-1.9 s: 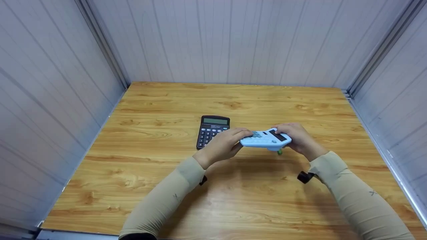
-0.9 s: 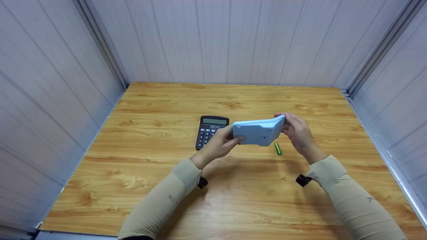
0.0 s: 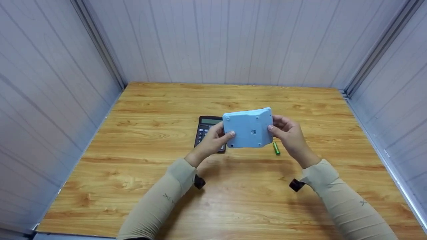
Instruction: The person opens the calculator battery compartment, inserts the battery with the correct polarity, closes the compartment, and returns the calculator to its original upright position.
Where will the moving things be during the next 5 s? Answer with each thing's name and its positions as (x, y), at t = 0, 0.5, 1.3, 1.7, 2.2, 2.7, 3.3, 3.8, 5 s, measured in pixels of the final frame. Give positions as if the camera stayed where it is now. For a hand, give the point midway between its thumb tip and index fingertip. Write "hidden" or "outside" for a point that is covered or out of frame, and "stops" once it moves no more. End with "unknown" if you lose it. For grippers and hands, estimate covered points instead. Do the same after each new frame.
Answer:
light blue calculator: (248, 129) (246, 128) (246, 130) (246, 130) (244, 132) (244, 134) (242, 133) (241, 132) (235, 131)
light blue battery cover: (259, 131) (257, 129) (258, 129) (258, 128) (257, 130) (257, 131) (258, 131) (259, 131) (265, 125)
left hand: (234, 125) (232, 123) (233, 123) (233, 124) (234, 126) (234, 127) (232, 126) (232, 126) (224, 125)
right hand: (266, 122) (264, 121) (259, 123) (256, 122) (254, 124) (254, 127) (255, 125) (253, 128) (262, 123)

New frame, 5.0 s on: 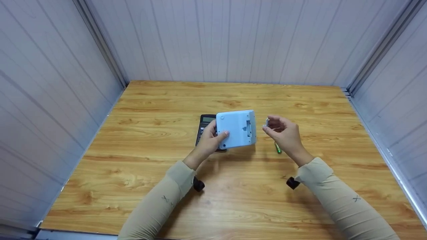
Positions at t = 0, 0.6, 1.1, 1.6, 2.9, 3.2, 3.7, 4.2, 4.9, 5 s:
light blue battery cover: (267, 123) (268, 131) (262, 142) (260, 154) (260, 159) (263, 161) stops
right hand: (263, 122) (263, 130) (259, 143) (257, 155) (257, 157) (261, 148) (271, 139) (274, 142) (274, 146) (275, 146)

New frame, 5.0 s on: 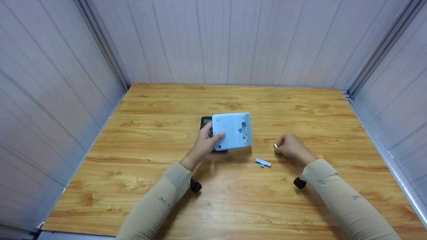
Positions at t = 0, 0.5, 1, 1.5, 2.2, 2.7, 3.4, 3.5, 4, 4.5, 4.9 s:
light blue calculator: (232, 131) (232, 131) (233, 131) (234, 131) (235, 131) (237, 132) (240, 132) (240, 132) (241, 132) stops
green battery: (276, 147) (278, 141) (278, 135) (277, 132) (273, 128) (270, 129) (268, 129) (268, 129) (262, 130) (259, 129) (258, 130)
left hand: (221, 124) (221, 124) (222, 124) (222, 124) (224, 125) (226, 125) (228, 125) (229, 125) (230, 125) stops
right hand: (275, 148) (276, 143) (275, 137) (274, 133) (269, 129) (267, 129) (265, 128) (265, 128) (261, 127) stops

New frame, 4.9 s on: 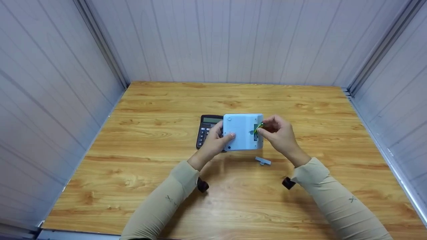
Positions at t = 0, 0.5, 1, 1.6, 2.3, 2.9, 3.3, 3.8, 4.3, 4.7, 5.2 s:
green battery: (258, 128) (257, 132) (257, 135) (256, 135) (257, 136) (257, 135) (256, 135) (253, 131) stops
right hand: (258, 126) (256, 129) (258, 126) (258, 124) (258, 127) (258, 125) (257, 125) (261, 127) (263, 137) (262, 144) (259, 157)

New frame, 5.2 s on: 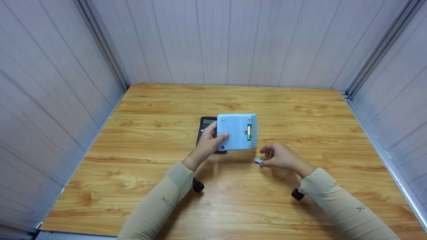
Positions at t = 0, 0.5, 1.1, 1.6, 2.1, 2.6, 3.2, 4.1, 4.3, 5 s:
light blue battery cover: (261, 162) (261, 162) (261, 162) (263, 155) (266, 142) (264, 135) (259, 132) (254, 132) stops
right hand: (258, 158) (257, 165) (257, 165) (259, 157) (262, 144) (261, 136) (255, 133) stops

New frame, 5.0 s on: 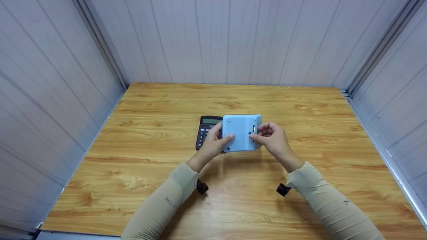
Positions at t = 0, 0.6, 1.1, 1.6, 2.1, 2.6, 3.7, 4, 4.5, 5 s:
left hand: (231, 126) (231, 126) (230, 126) (231, 125) (231, 128) (231, 126) (235, 132) (238, 134) (243, 138) (243, 139)

